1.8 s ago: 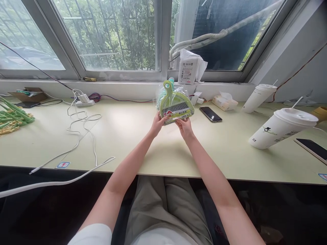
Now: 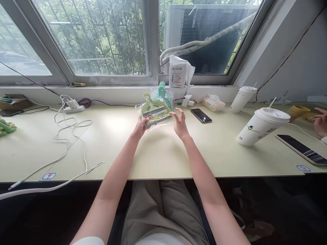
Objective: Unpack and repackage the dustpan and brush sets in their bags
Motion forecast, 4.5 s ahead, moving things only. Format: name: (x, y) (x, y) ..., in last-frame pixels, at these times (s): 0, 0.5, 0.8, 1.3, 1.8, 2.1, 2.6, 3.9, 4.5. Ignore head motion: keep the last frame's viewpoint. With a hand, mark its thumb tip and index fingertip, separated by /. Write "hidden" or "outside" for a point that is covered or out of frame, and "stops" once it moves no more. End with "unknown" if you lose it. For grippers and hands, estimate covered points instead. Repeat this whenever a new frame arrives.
light green dustpan: (155, 112) (157, 116) (160, 118) (162, 117) (165, 110) (164, 111) (161, 104) stops
light green hand brush: (156, 112) (157, 116) (160, 118) (162, 117) (165, 112) (164, 112) (161, 105) stops
clear plastic bag: (154, 109) (157, 114) (160, 116) (162, 115) (165, 108) (164, 109) (161, 101) stops
colorful paper label: (158, 119) (159, 122) (161, 123) (163, 124) (164, 119) (163, 117) (161, 111) stops
black smartphone: (201, 116) (201, 116) (201, 116) (201, 116) (201, 116) (201, 116) (201, 116) (202, 158) (200, 159)
left hand: (150, 120)/(147, 114) (150, 123)/(149, 119) (154, 125)/(152, 120) (157, 126)/(151, 116) (153, 121)/(147, 111) (152, 116)/(152, 118) (151, 113)/(149, 112) (137, 109)/(137, 111) (137, 112)/(137, 110)
right hand: (175, 123)/(170, 114) (170, 121)/(167, 122) (173, 120)/(171, 121) (172, 122)/(174, 120) (174, 121)/(176, 120) (174, 118)/(174, 118) (170, 113)/(172, 110) (201, 167)/(210, 150) (200, 171)/(212, 152)

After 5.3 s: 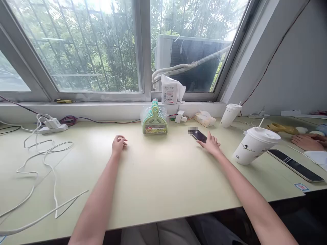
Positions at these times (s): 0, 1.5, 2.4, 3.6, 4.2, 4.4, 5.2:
light green dustpan: (155, 123) (151, 142) (157, 144) (156, 147) (162, 156) (165, 158) (150, 156)
light green hand brush: (155, 125) (152, 143) (157, 144) (156, 148) (161, 157) (162, 160) (180, 155)
clear plastic bag: (155, 120) (150, 141) (155, 144) (122, 143) stops
colorful paper label: (155, 130) (155, 149) (166, 146) (221, 150) (222, 156) stops
left hand: (125, 137)/(124, 137) (147, 148)/(146, 144) (144, 141)/(146, 143) (145, 142)/(147, 142) (155, 146)/(158, 148) (157, 148)/(160, 152) (139, 145)/(141, 147)
right hand: (198, 139)/(208, 132) (160, 152)/(158, 151) (166, 149)/(168, 144) (217, 143)/(206, 140) (169, 144)/(166, 147) (162, 149)/(164, 151) (183, 143)/(182, 146)

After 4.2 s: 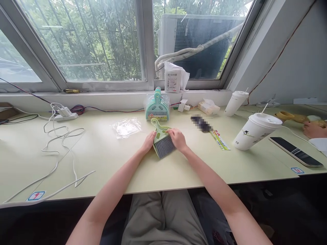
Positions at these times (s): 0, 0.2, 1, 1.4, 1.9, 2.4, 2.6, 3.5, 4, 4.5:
light green dustpan: (163, 140) (166, 142) (152, 141) (153, 140) (153, 140) (162, 141) (176, 149) (176, 148) (176, 144) (173, 143)
light green hand brush: (162, 142) (163, 144) (180, 141) (183, 140) (182, 140) (185, 139) (178, 143) (178, 147) (178, 145) (174, 145)
left hand: (157, 131)/(160, 133) (159, 133)/(162, 137) (143, 131)/(144, 133) (127, 125)/(132, 127) (139, 128)/(140, 132) (150, 136)/(148, 142) (164, 143)/(160, 147) (158, 143)/(162, 141) (159, 142)/(162, 141) (159, 135)/(157, 125)
right hand: (170, 129)/(168, 133) (164, 134)/(165, 136) (184, 130)/(183, 132) (196, 122)/(193, 123) (178, 131)/(181, 132) (182, 133)/(181, 129) (173, 136)/(173, 131) (169, 143)/(168, 140) (169, 142)/(169, 140) (168, 138)/(169, 135)

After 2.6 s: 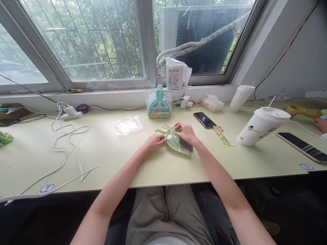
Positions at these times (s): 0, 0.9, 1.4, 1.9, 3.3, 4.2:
light green dustpan: (178, 145) (178, 144) (178, 140) (175, 140) (154, 125) (156, 127)
light green hand brush: (180, 139) (180, 143) (180, 141) (176, 141) (155, 126) (156, 129)
colorful paper label: (223, 135) (223, 135) (223, 135) (223, 135) (180, 131) (184, 143)
left hand: (166, 139)/(162, 143) (160, 139)/(164, 138) (161, 139)/(164, 138) (161, 131)/(158, 122) (149, 125)/(149, 123) (150, 124)/(151, 123)
right hand: (175, 132)/(175, 127) (171, 139)/(170, 136) (171, 138)/(171, 137) (170, 134)/(171, 131) (177, 136)/(173, 133) (182, 134)/(180, 133)

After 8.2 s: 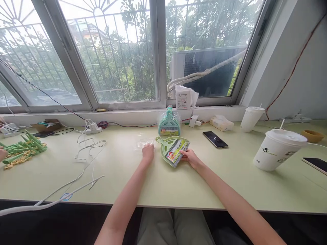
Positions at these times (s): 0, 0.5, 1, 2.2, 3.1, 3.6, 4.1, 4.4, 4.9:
light green dustpan: (173, 150) (170, 154) (174, 147) (175, 142) (184, 135) (178, 138) (177, 139) (175, 137) (171, 141)
light green hand brush: (173, 150) (170, 153) (174, 147) (175, 142) (184, 136) (179, 139) (177, 139) (175, 139) (171, 142)
clear plastic bag: (146, 144) (151, 142) (164, 135) (172, 136) (183, 132) (177, 135) (176, 136) (174, 135) (170, 139)
colorful paper label: (178, 152) (175, 155) (177, 150) (179, 147) (187, 141) (182, 144) (180, 145) (178, 144) (172, 147)
left hand: (150, 151)/(153, 150) (152, 149)/(159, 144) (164, 149)/(170, 142) (167, 144)/(169, 141) (179, 152)/(183, 149) (176, 149)/(173, 143) (175, 148)/(171, 143) (172, 147)/(168, 141) (166, 147)/(165, 144)
right hand: (179, 151)/(178, 151) (176, 154)/(175, 153) (177, 151)/(177, 150) (180, 148)/(179, 147) (186, 143)/(187, 143) (183, 146)/(183, 145) (181, 146)/(181, 145) (182, 146)/(180, 148) (187, 147)/(180, 143)

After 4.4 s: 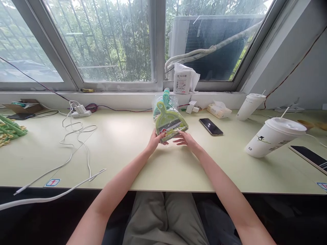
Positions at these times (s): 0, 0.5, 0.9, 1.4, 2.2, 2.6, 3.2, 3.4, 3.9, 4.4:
light green dustpan: (170, 123) (165, 127) (165, 133) (167, 131) (169, 125) (165, 125) (126, 113) (132, 108) (139, 112) (142, 116)
light green hand brush: (170, 125) (165, 128) (165, 132) (167, 131) (169, 127) (165, 127) (126, 114) (132, 109) hidden hidden
clear plastic bag: (169, 120) (164, 125) (165, 131) (166, 129) (169, 123) (165, 123) (126, 111) (132, 107) (140, 112) (142, 117)
colorful paper label: (173, 131) (167, 134) (166, 136) (169, 137) (169, 133) (164, 132) (127, 118) (133, 113) hidden hidden
left hand: (166, 133)/(162, 127) (160, 133)/(159, 129) (158, 131)/(161, 133) (162, 138)/(162, 130) (160, 134)/(160, 131) (151, 130)/(153, 129) (118, 119)/(117, 118) (125, 114)/(124, 113) (130, 108)/(130, 109) (134, 112)/(136, 105)
right hand: (177, 132)/(175, 134) (182, 134)/(175, 129) (180, 134)/(175, 135) (179, 134)/(179, 134) (180, 133)/(182, 130) (174, 133)/(177, 130) (159, 137)/(156, 137) stops

